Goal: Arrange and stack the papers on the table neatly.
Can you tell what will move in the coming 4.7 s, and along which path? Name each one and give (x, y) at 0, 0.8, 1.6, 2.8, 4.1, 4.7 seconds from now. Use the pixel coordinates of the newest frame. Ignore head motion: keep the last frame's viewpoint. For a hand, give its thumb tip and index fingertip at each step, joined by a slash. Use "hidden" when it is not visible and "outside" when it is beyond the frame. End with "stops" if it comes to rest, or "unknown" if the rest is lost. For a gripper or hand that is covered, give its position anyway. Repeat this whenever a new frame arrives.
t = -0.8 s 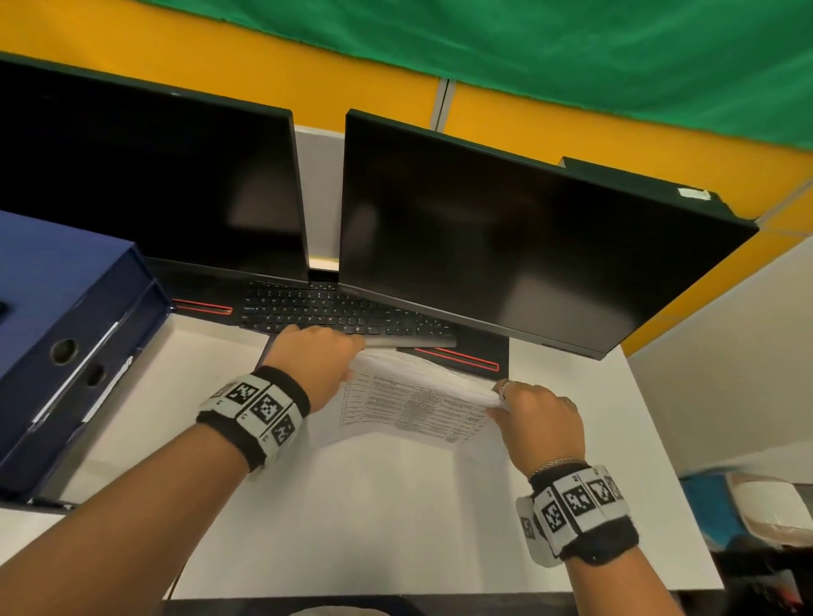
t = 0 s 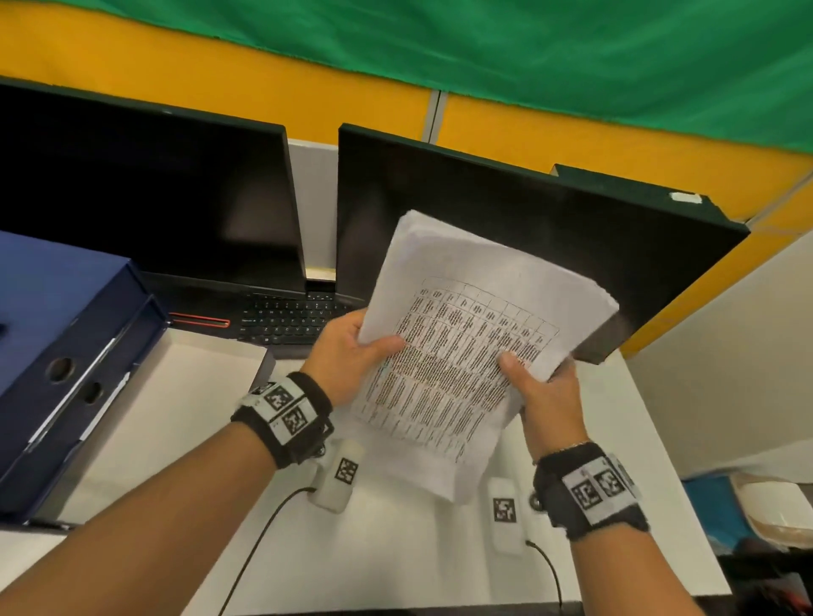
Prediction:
stack of printed white papers: (460, 356) (444, 351) (451, 340) (420, 415) (417, 397) (414, 434)
left hand: (402, 341)/(406, 320) (377, 305)/(368, 263) (424, 300)/(388, 215) (340, 386)/(325, 379) (329, 417)/(319, 398) (320, 428)/(306, 419)
right hand: (498, 356)/(534, 326) (482, 364)/(526, 334) (485, 332)/(501, 324) (490, 425)/(501, 418) (477, 425)/(497, 401) (481, 447)/(488, 440)

